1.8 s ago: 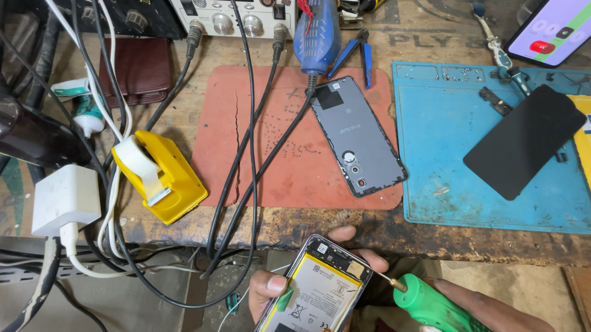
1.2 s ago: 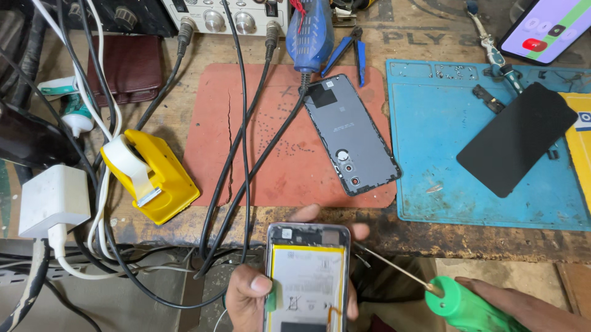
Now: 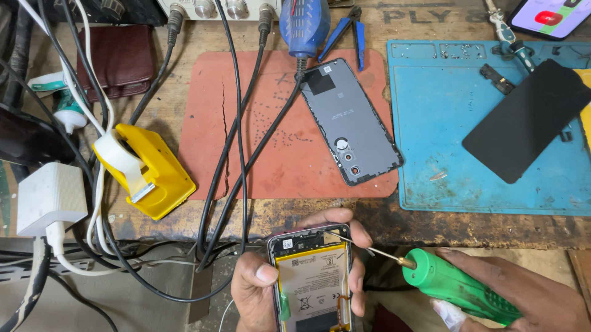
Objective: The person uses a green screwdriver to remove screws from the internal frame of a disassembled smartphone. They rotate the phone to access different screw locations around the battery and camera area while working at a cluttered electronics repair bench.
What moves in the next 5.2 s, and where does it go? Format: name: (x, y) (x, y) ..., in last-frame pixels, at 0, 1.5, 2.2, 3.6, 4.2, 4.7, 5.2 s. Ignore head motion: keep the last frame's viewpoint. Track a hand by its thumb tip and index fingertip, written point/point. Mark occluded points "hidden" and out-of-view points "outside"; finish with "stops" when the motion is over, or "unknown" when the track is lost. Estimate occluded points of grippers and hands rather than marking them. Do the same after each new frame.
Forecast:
opened smartphone with exposed battery: (312, 297) outside (361, 323) (312, 294) (326, 266) (387, 262) (392, 249)
green electric screwdriver: (459, 289) (461, 312) (478, 299) (484, 292) (521, 237) (574, 235) outside
left hand: (263, 268)/(343, 210) (295, 318)/(377, 249) (306, 303)/(384, 233) (267, 249)/(362, 213) (271, 189)/(374, 148) (321, 188)/(426, 138) (343, 168)/(428, 121)
right hand: (459, 309)/(451, 252) (472, 331)/(458, 271) (491, 318)/(475, 265) (482, 322)/(482, 256) (502, 267)/(513, 198) (547, 256)/outside (566, 226)/outside

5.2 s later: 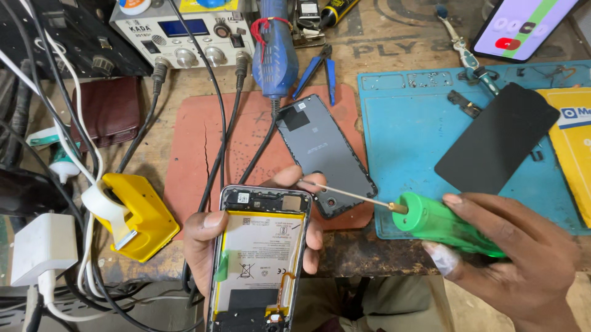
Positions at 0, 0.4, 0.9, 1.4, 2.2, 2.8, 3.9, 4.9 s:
opened smartphone with exposed battery: (257, 267) (255, 265) (258, 274) (258, 279) (267, 279) (285, 268) (343, 240) (344, 240)
left hand: (216, 209)/(298, 166) (212, 219)/(300, 177) (218, 226)/(309, 182) (213, 235)/(298, 182) (226, 230)/(313, 183) (250, 247)/(282, 160) (259, 212)/(322, 160) (252, 218)/(318, 163)
right hand: (425, 241)/(452, 195) (429, 243)/(451, 200) (429, 246)/(450, 203) (428, 246)/(450, 203) (427, 249)/(451, 208) (430, 248)/(458, 204) (436, 240)/(463, 194) (432, 239)/(459, 195)

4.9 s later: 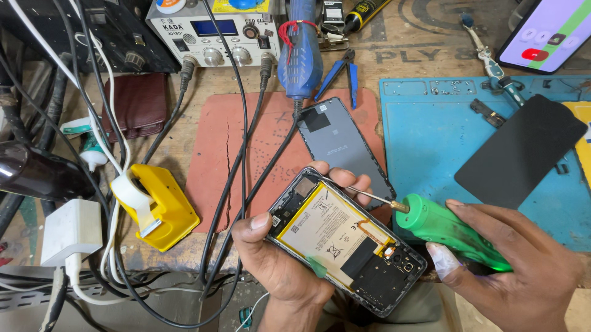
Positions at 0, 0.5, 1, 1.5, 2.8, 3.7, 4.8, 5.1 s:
opened smartphone with exposed battery: (345, 242) (346, 240) (341, 238) (341, 233) (351, 226) stops
green electric screwdriver: (450, 231) (452, 231) (449, 229) (449, 228) (451, 220) stops
left hand: (257, 215)/(324, 166) (261, 217)/(329, 166) (257, 216)/(322, 163) (254, 214)/(319, 160) (266, 207)/(326, 153) (265, 199)/(322, 147) (268, 200)/(329, 151) (269, 200)/(333, 151)
right hand: (433, 246)/(462, 204) (436, 247)/(465, 205) (432, 247)/(462, 204) (433, 244)/(460, 201) (433, 240)/(459, 193) (436, 233)/(465, 191) (430, 231)/(458, 190) (432, 231)/(460, 192)

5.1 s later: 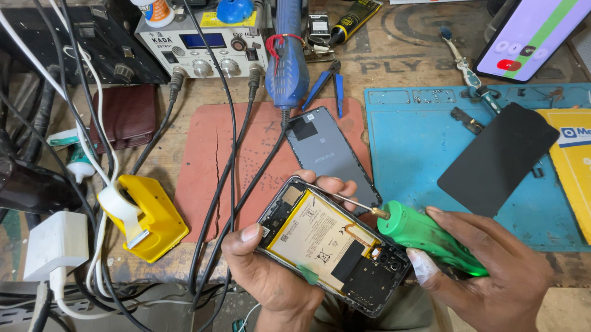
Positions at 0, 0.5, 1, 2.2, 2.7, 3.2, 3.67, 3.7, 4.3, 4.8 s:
opened smartphone with exposed battery: (332, 246) (331, 247) (331, 245) (324, 244) (326, 245) (326, 247) (324, 249) (325, 249) (320, 250) (320, 251)
green electric screwdriver: (430, 238) (429, 239) (431, 237) (419, 260) (420, 262) (420, 263) (419, 266) (419, 266) (434, 275) (443, 282)
left hand: (248, 227)/(313, 173) (247, 230)/(311, 173) (247, 232)/(308, 171) (237, 232)/(298, 170) (242, 235)/(300, 173) (243, 237)/(303, 174) (239, 240)/(300, 177) (239, 240)/(300, 177) (232, 236)/(297, 176) (230, 236)/(296, 178)
right hand: (416, 251)/(441, 210) (414, 253)/(441, 212) (418, 253)/(443, 211) (408, 276)/(427, 234) (409, 278)/(427, 236) (408, 277)/(427, 237) (408, 283)/(425, 241) (409, 283)/(426, 241) (424, 291)/(441, 253) (434, 303)/(448, 255)

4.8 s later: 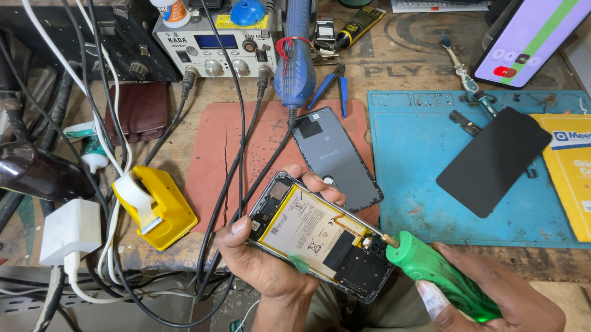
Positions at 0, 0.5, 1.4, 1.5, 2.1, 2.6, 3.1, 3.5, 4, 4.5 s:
green electric screwdriver: (440, 275) (444, 273) (431, 264) (434, 265) (437, 264) (438, 264) (434, 266) (434, 264) (435, 264) (427, 289)
left hand: (236, 222)/(299, 168) (239, 217)/(303, 168) (236, 219)/(299, 169) (235, 219)/(298, 167) (236, 221)/(300, 170) (239, 220)/(303, 170) (233, 224)/(296, 173) (232, 225)/(291, 170) (225, 225)/(284, 170) (223, 217)/(276, 165)
right hand: (430, 295)/(445, 248) (435, 286)/(449, 245) (424, 282)/(438, 244) (424, 282)/(439, 244) (434, 286)/(441, 242) (435, 284)/(446, 244) (427, 282)/(440, 247) (428, 282)/(438, 247) (426, 283)/(436, 246) (418, 307)/(429, 258)

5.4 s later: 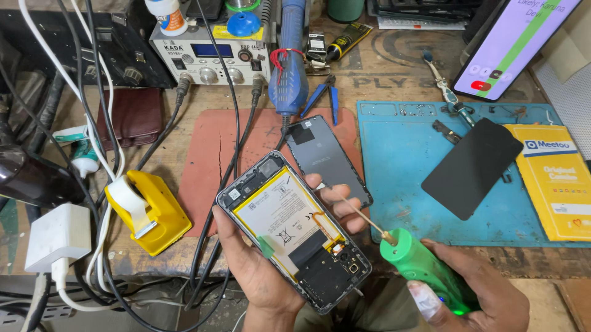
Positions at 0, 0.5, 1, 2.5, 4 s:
opened smartphone with exposed battery: (294, 231) (287, 236) (290, 235) (292, 232) (279, 233)
green electric screwdriver: (426, 269) (412, 269) (414, 269) (413, 267) (410, 273)
left hand: (210, 212)/(313, 180) (203, 220)/(304, 185) (204, 221)/(307, 189) (208, 222)/(311, 186) (190, 225)/(275, 178)
right hand: (416, 290)/(434, 246) (403, 285)/(420, 250) (407, 285)/(421, 246) (409, 286)/(423, 246) (406, 290)/(418, 251)

